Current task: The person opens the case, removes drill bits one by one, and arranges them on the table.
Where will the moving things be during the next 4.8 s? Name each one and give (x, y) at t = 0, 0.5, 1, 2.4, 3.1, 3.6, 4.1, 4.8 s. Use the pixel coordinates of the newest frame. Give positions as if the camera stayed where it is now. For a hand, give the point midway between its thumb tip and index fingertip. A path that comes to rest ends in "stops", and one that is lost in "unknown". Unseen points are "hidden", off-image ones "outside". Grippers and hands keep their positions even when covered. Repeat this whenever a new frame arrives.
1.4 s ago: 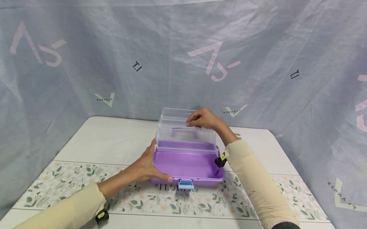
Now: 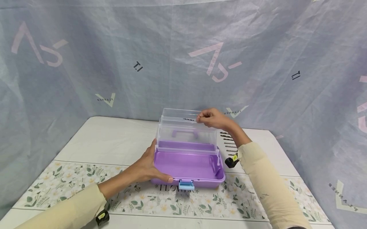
thin dark twist drill bit: (191, 120) (206, 121) (221, 130) (236, 159) stops
right hand: (199, 121) (214, 124) (229, 132) (243, 159) (243, 159) (244, 157) (244, 153) (241, 158)

